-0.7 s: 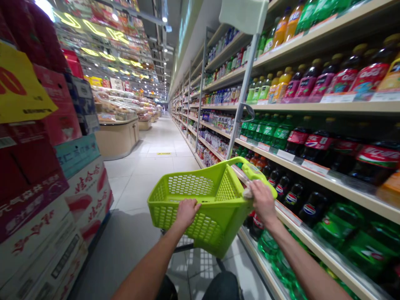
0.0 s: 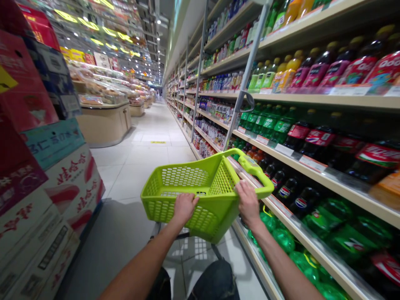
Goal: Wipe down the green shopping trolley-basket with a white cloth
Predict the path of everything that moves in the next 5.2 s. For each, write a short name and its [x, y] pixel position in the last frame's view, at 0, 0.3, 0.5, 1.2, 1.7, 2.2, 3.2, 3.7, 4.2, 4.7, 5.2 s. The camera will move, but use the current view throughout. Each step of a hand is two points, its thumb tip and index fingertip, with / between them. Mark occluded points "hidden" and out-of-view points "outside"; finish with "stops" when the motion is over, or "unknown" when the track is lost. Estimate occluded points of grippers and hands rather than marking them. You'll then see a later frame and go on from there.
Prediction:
white cloth: [238, 188] [228, 187] [226, 190] [209, 192] [186, 196] [171, 192] [157, 194] [175, 193] [173, 193] [165, 191] [165, 192]
left hand: [198, 198]/[194, 201] [198, 199]/[197, 201] [199, 199]/[198, 201] [209, 197]/[211, 189] [190, 197]/[193, 191] [173, 197]/[179, 190] [158, 202]/[164, 192] [164, 202]/[173, 191] [160, 202]/[170, 191] [158, 201]/[167, 189] [162, 201]/[171, 189]
right hand: [241, 195]/[234, 184] [231, 196]/[223, 187] [231, 199]/[223, 188] [210, 202]/[209, 185] [222, 200]/[218, 190] [215, 198]/[213, 192] stops

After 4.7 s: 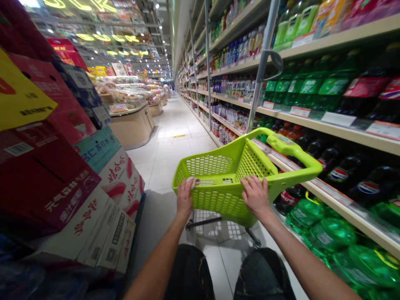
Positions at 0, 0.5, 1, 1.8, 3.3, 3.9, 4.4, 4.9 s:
white cloth: [192, 182] [192, 182] [203, 182] [224, 183] [205, 182] [209, 182] [213, 183] [215, 184]
left hand: [187, 192]/[193, 180] [191, 191]/[197, 180] [201, 190]/[207, 179] [215, 191]/[223, 182] [204, 190]/[211, 180] [205, 190]/[212, 181] stops

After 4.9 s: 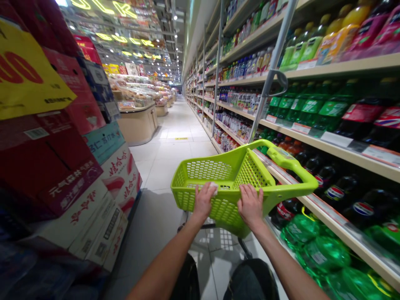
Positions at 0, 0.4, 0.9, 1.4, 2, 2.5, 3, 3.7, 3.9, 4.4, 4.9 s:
white cloth: [213, 188] [188, 188] [203, 188] [274, 180] [303, 179] [287, 182] [267, 183] [226, 195] [241, 187] [228, 193] [233, 206]
left hand: [205, 195]/[213, 187] [186, 194]/[193, 187] [200, 196]/[207, 187] [205, 197]/[204, 181] [194, 189]/[190, 192] [195, 192]/[190, 196] [207, 198]/[201, 201] [216, 213]/[212, 215] [215, 219]/[210, 215] [211, 214]/[208, 205] [211, 206]/[208, 200]
right hand: [242, 198]/[239, 186] [242, 199]/[240, 186] [235, 199]/[236, 183] [272, 181]/[272, 169] [294, 178]/[289, 168] [287, 179]/[284, 170] [262, 183]/[258, 175] [232, 196]/[224, 190] [239, 190]/[234, 183] [231, 200]/[223, 191] [239, 214]/[231, 202]

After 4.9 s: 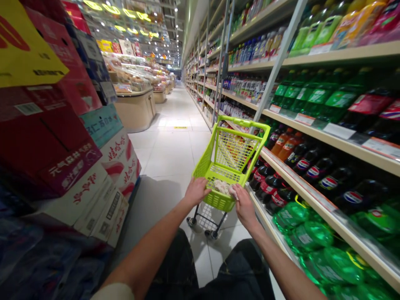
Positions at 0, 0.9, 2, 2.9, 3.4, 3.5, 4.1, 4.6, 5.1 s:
white cloth: [233, 192] [215, 190] [214, 215] [227, 207] [246, 202] [247, 199] [232, 215] [217, 206] [208, 193]
left hand: [211, 191]/[209, 185] [205, 190]/[213, 185] [220, 215]/[216, 210] [215, 217]/[216, 214] [220, 215]/[222, 210] [219, 213]/[222, 209] [216, 212]/[218, 207] [209, 211]/[210, 205] [206, 209]/[206, 204]
right hand: [238, 199]/[231, 187] [218, 196]/[210, 191] [224, 209]/[222, 201] [229, 212]/[223, 209] [249, 213]/[240, 204] [250, 212]/[242, 202] [240, 219]/[231, 209] [225, 213]/[215, 208] [216, 207]/[206, 202]

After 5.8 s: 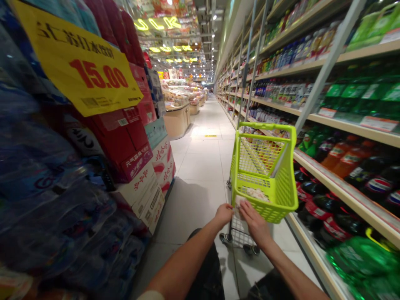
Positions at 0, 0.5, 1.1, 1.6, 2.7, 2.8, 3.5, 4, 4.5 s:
white cloth: [241, 204] [256, 210] [261, 210] [259, 193] [280, 197] [266, 194] [277, 199] [275, 197] [264, 195]
left hand: [235, 213]/[236, 209] [243, 211]/[244, 208] [260, 204]/[266, 209] [240, 206]/[245, 191] [241, 209]/[245, 192] [241, 210]/[246, 192] [240, 212]/[245, 194] [239, 209]/[244, 193] [238, 206]/[243, 191]
right hand: [249, 218]/[239, 211] [264, 222]/[252, 212] [264, 217]/[261, 200] [267, 209]/[257, 196] [277, 211]/[267, 197] [269, 210]/[259, 197] [276, 214]/[267, 200] [272, 212]/[262, 198] [266, 210]/[258, 197]

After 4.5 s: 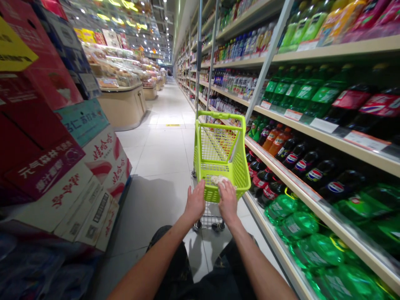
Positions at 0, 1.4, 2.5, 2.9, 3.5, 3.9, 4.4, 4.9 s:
green shopping trolley: [221, 158] [219, 159] [210, 160] [203, 159] [192, 162] [190, 161] stops
white cloth: [223, 181] [223, 180] [226, 190] [239, 187] [236, 183] [232, 176] [220, 170] [215, 170]
left hand: [200, 196]/[204, 181] [203, 192]/[210, 182] [206, 188]/[213, 179] [215, 191]/[221, 181] [201, 187]/[207, 173] [195, 179]/[199, 166] stops
right hand: [224, 195]/[217, 184] [230, 193]/[223, 183] [228, 204]/[220, 190] [241, 196]/[233, 186] [236, 192]/[230, 181] [232, 186]/[226, 174] [225, 184]/[217, 173] [220, 182]/[213, 172]

